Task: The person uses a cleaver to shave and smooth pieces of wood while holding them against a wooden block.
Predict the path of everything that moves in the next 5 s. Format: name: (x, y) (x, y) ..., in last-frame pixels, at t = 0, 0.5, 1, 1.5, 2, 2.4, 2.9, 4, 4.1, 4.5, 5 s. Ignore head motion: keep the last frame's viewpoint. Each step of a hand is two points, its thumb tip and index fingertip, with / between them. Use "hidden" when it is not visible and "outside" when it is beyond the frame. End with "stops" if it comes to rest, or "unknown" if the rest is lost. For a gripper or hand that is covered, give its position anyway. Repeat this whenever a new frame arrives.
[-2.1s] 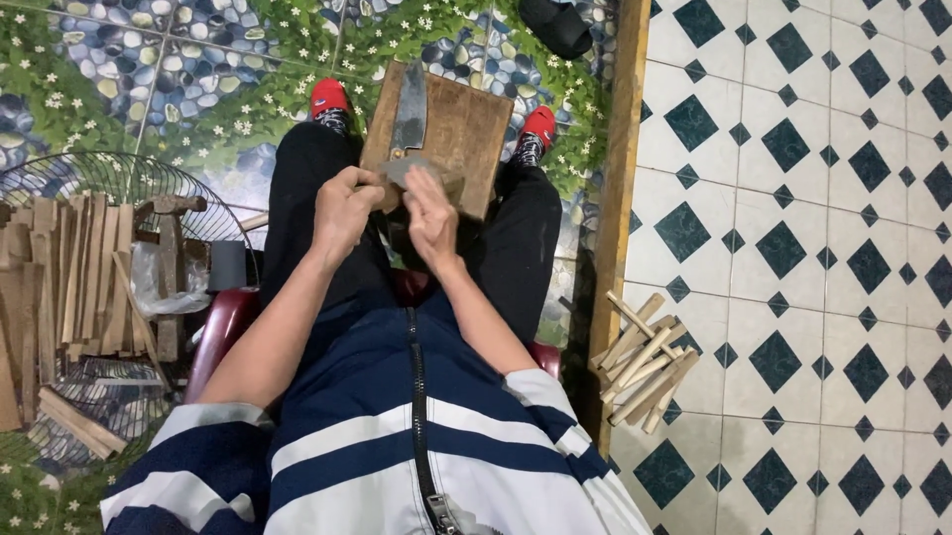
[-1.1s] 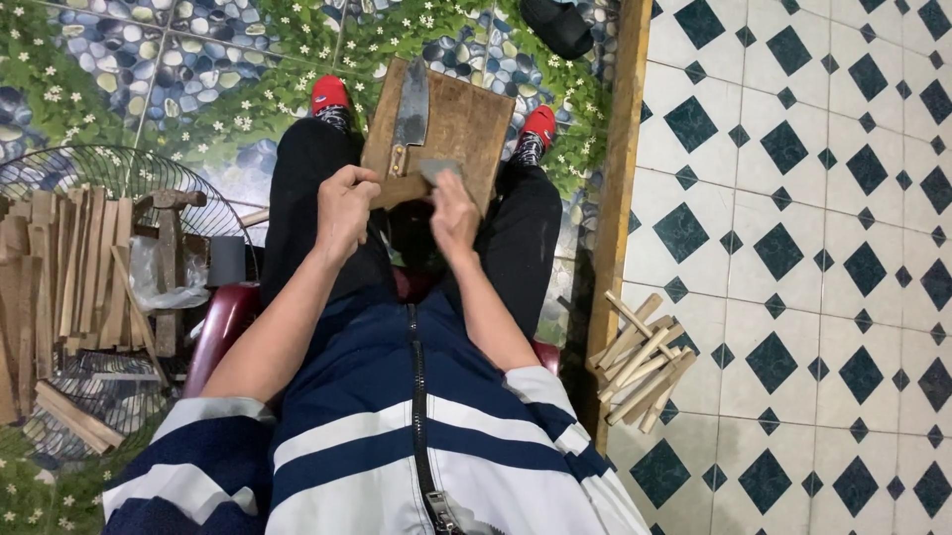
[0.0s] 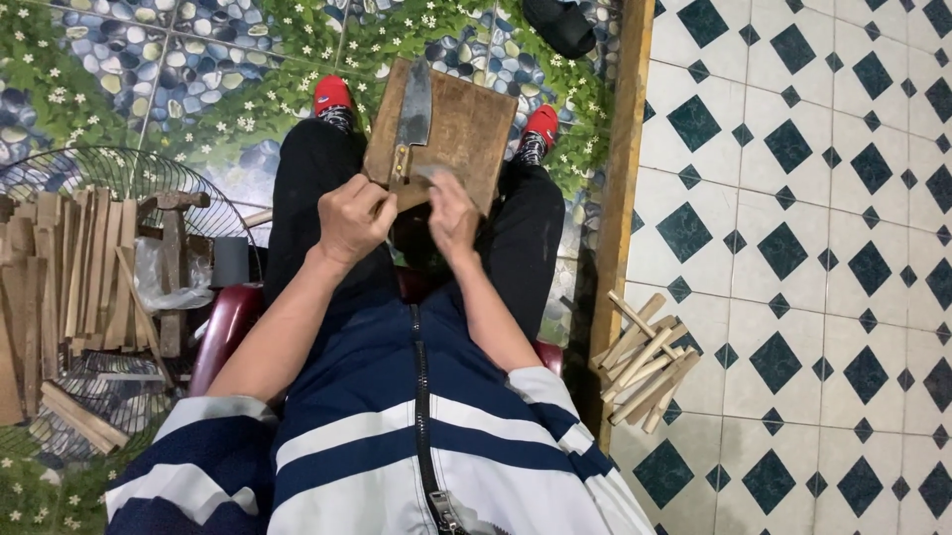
gray sandpaper piece: (434, 174) (448, 177) (447, 180) (464, 186) (456, 181) (450, 176) (453, 177) (421, 171) (413, 178) stops
left hand: (389, 190)/(383, 202) (371, 175)/(363, 198) (399, 174)/(365, 192) (406, 176)/(368, 193) (420, 181)/(377, 193) (417, 174)/(379, 188) (425, 170)/(383, 181) (418, 153)/(377, 178) (414, 151)/(375, 173) (415, 153)/(377, 168) (405, 152)/(370, 171)
right hand: (431, 187)/(431, 175) (438, 189)/(437, 176) (438, 189)/(437, 174) (450, 188)/(455, 175) (450, 193)/(452, 185) (445, 188)/(445, 183) (454, 189)/(450, 203) (422, 191)/(418, 167) (413, 184)/(412, 165) (410, 185)/(405, 162) (410, 185)/(400, 165)

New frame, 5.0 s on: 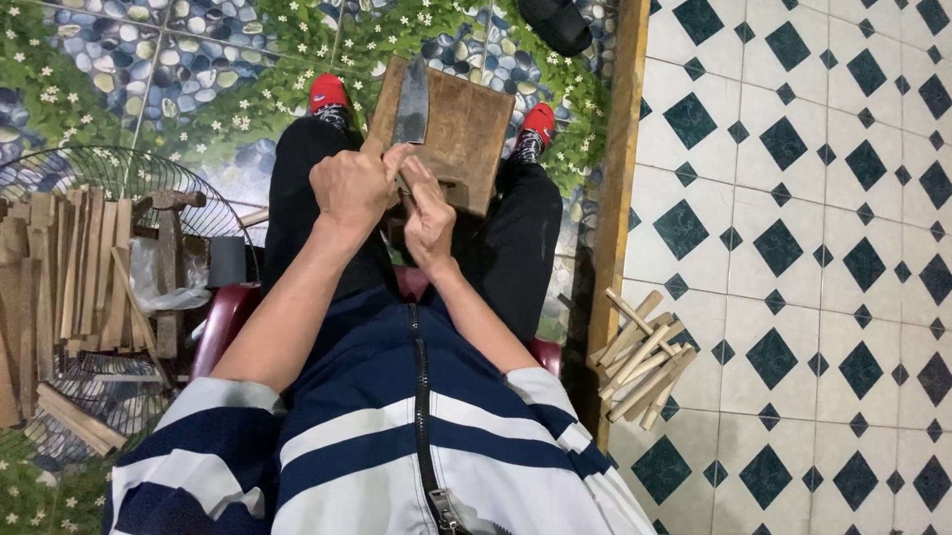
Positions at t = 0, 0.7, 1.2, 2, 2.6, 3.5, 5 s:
flat wooden stick: (402, 181) (415, 182) (408, 180) (402, 182) (413, 184) (446, 189) (424, 214)
gray sandpaper piece: (406, 177) (440, 173) (450, 178) (416, 161) (448, 169) (433, 186) (452, 177)
left hand: (404, 152)/(369, 171) (423, 167)/(388, 173) (406, 154)/(377, 174) (396, 156)/(371, 187) (412, 176)/(385, 190) (400, 200)/(407, 193) (411, 230)/(408, 212)
right hand: (410, 185)/(399, 165) (458, 198)/(447, 170) (443, 189)/(444, 171) (425, 185)/(419, 166) (445, 182)/(449, 170) (457, 204)/(436, 194) (462, 194)/(455, 174)

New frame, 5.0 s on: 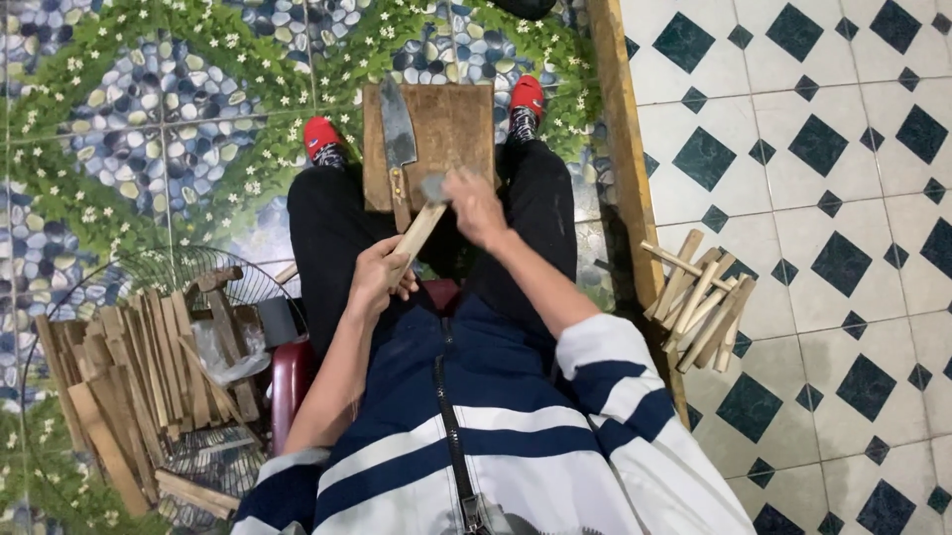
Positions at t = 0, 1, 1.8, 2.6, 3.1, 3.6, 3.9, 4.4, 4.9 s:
flat wooden stick: (416, 235) (406, 226) (409, 224) (430, 243) (440, 241) (432, 249) (431, 247) (435, 222) (429, 237)
gray sandpaper piece: (436, 187) (426, 206) (455, 183) (426, 217) (428, 223) (470, 180) (464, 178) (419, 240) (447, 188)
left hand: (407, 254)/(401, 236) (376, 216)/(382, 217) (379, 240)/(379, 222) (413, 256)/(433, 235) (432, 266)/(433, 253) (432, 266)/(435, 240) stops
right hand: (451, 201)/(439, 183) (438, 216)/(429, 204) (456, 200)/(452, 179) (440, 226)/(428, 210) (445, 228)/(433, 215) (456, 212)/(457, 186) (444, 209)/(456, 174) (429, 249)/(417, 230) (460, 199)/(447, 185)

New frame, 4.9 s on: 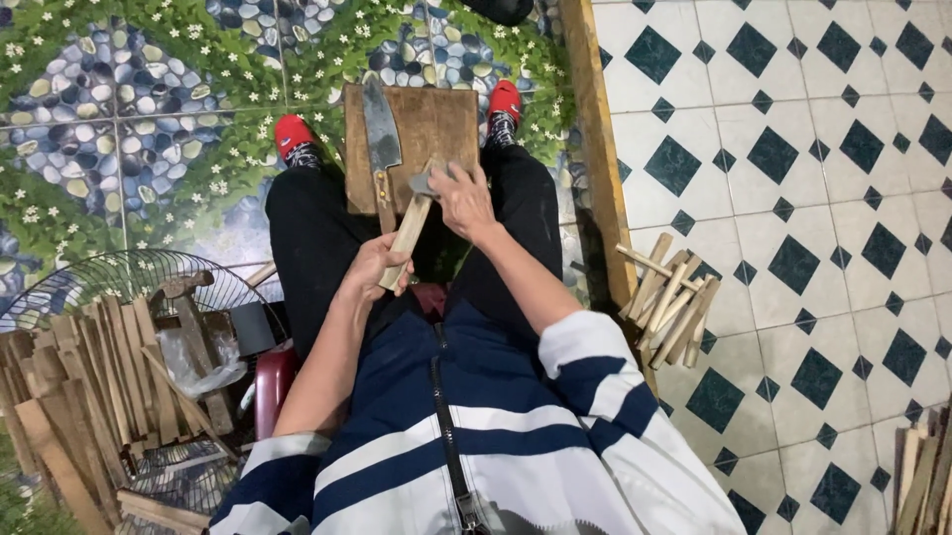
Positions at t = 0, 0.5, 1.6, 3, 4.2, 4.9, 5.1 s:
gray sandpaper piece: (427, 181) (435, 171) (453, 163) (446, 169) (454, 152) (451, 154) (463, 147)

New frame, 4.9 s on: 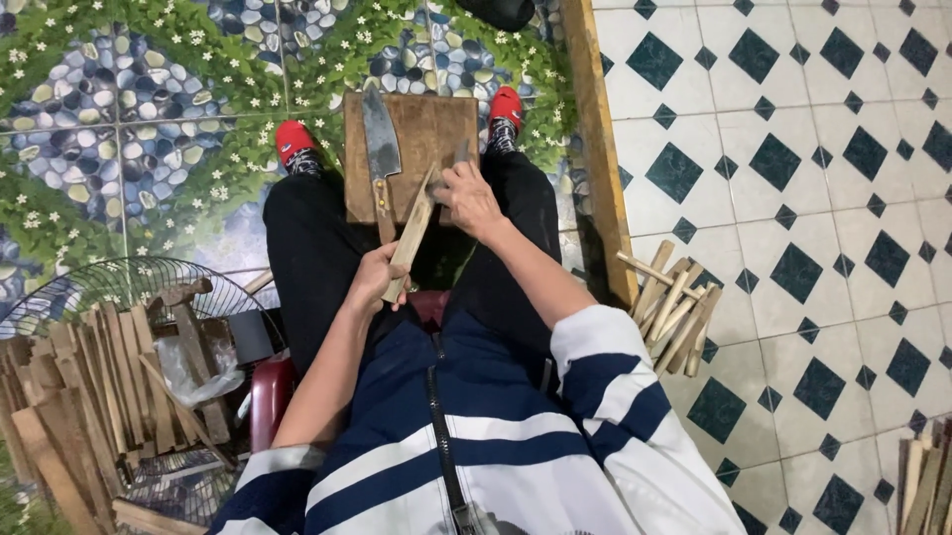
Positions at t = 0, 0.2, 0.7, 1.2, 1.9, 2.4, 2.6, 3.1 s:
gray sandpaper piece: (455, 162) (467, 155) (462, 155) (456, 159) (446, 200) (436, 204) (414, 240) (401, 281)
left hand: (408, 266)/(407, 243) (407, 264)/(407, 243) (407, 263)/(408, 246) (408, 264)/(408, 247) (408, 263)/(409, 247) (401, 249)/(410, 250) (399, 243)/(409, 253) (399, 239)/(405, 251)
right hand: (441, 192)/(444, 199) (446, 183)/(446, 187) (441, 176)/(440, 185) (437, 185)/(436, 190) (427, 222)/(422, 222) (424, 230)/(415, 232) (421, 253)/(400, 260) (409, 257)/(395, 257)

